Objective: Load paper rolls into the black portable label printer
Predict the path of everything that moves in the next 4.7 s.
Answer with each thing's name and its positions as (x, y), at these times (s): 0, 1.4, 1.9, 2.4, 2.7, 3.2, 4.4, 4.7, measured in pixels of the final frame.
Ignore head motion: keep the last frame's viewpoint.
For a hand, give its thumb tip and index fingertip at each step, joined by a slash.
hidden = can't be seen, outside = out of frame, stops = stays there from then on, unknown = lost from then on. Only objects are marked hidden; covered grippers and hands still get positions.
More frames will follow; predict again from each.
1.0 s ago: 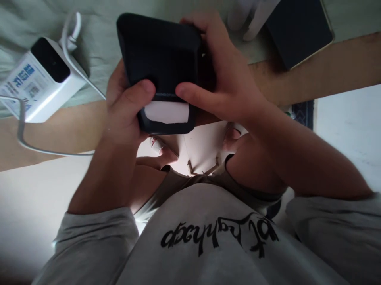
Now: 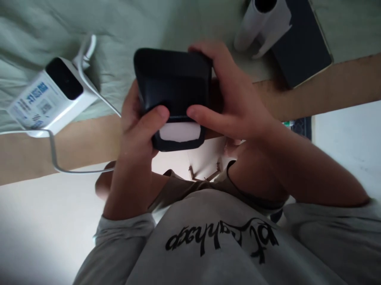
black portable label printer: (175, 97) (176, 82) (177, 84) (172, 79) (173, 81) (172, 80) (169, 76) (170, 75)
white paper roll with narrow core: (180, 131) (180, 105) (182, 108) outside (229, 51) (220, 61) stops
thin white paper roll with wide core: (257, 22) (257, 22) (257, 22) (257, 22) (257, 22) (257, 22) (183, 102) (178, 83)
left hand: (163, 109)/(159, 81) (143, 102)/(158, 83) (148, 103)/(167, 88) (139, 99)/(160, 83) (137, 100)/(160, 80) (141, 100)/(160, 83) (137, 101)/(158, 86) (144, 101)/(162, 85)

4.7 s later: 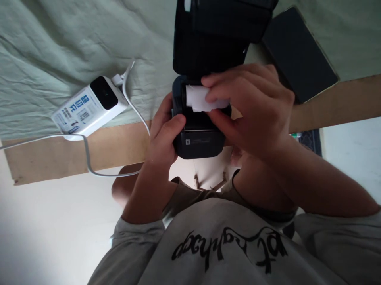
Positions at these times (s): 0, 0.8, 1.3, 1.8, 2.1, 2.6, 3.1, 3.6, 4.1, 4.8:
black portable label printer: (201, 91) (204, 95) (203, 112) (199, 110) (201, 105) (197, 104) (198, 103) (198, 103) (202, 99) (204, 88)
thin white paper roll with wide core: (206, 97) (206, 122) (205, 141) (203, 137) (207, 135) (202, 132) (202, 133) (199, 133) (204, 126) (206, 108)
left hand: (179, 111)/(191, 98) (199, 138)/(177, 80) (195, 123)/(188, 85) (189, 119)/(185, 97) (167, 109)/(186, 90) (151, 97)/(170, 93) (159, 96)/(182, 91) (161, 97)/(174, 98) (163, 92)/(172, 93) (169, 95)/(196, 92)

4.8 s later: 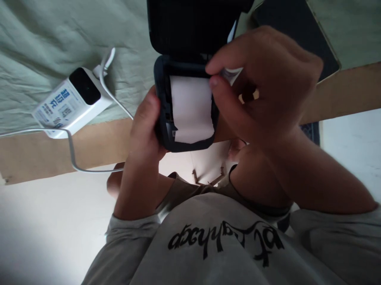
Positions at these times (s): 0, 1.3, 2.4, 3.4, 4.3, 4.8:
white paper roll with narrow core: (232, 74) (232, 74) (229, 85) (265, 45) (188, 109) (195, 114)
thin white paper roll with wide core: (192, 101) (315, 9) (261, 37) stops
left hand: (147, 87)/(180, 83) (149, 97)/(168, 88) (152, 94)/(172, 86) (171, 111)/(157, 68) (163, 118)/(164, 72) (191, 143)/(157, 66)
right hand: (229, 73)/(205, 78) (281, 44)/(287, 20) (228, 107)/(217, 78) unknown

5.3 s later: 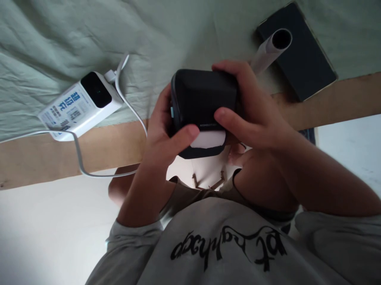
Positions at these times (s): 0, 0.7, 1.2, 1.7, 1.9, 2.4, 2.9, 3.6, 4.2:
black portable label printer: (202, 109) (197, 106) (198, 106) (203, 91) (210, 92) (211, 93) (198, 90) stops
white paper roll with narrow core: (208, 139) (202, 135) (200, 135) (205, 109) (212, 115) (208, 116) (315, 51) (241, 86) (241, 86)
thin white paper roll with wide core: (271, 50) (271, 50) (271, 50) (271, 50) (271, 50) (271, 50) (271, 50) (271, 50) (265, 69)
right hand: (215, 114)/(211, 71) (214, 113)/(205, 62) (208, 137)/(205, 67) (248, 77)/(240, 70) (229, 93)/(228, 90) (207, 119)/(203, 101) (300, 56)/(268, 46) (288, 66)/(286, 31) (256, 88)/(252, 57)

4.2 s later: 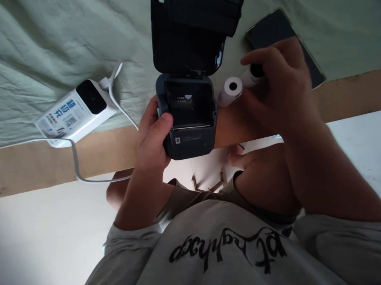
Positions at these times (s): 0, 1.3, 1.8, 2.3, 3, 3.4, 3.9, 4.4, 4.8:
black portable label printer: (188, 97) (187, 94) (189, 95) (186, 102) (182, 112) (184, 114) (182, 111) (191, 106) (186, 98)
thin white paper roll with wide core: (253, 74) (187, 107) (192, 119) (191, 127) (189, 138) (191, 141) (187, 137) (192, 125) (191, 119)
left hand: (160, 111)/(174, 96) (163, 116)/(175, 98) (188, 138)/(165, 87) unknown
right hand: (247, 92)/(241, 62) (202, 112)/(202, 113) unknown

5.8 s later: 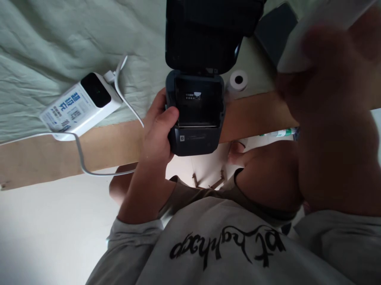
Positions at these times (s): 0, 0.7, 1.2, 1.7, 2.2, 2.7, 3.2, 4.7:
black portable label printer: (196, 93) (196, 93) (195, 92) (194, 91) (195, 93) (199, 92) (196, 110) (197, 109)
white paper roll with narrow core: (236, 83) (236, 83) (233, 93) (214, 101) (194, 115) (201, 120) (198, 141) (199, 120)
thin white paper roll with wide core: (220, 91) (257, 54) (257, 54) (257, 54) (257, 54) (257, 54) (257, 54) hidden
left hand: (171, 102)/(184, 94) (171, 107)/(184, 93) (169, 105)/(183, 95) (167, 105)/(183, 94) (171, 109)/(185, 101) (192, 150)/(166, 73) (184, 124)/(178, 88) (192, 104)/(190, 98)

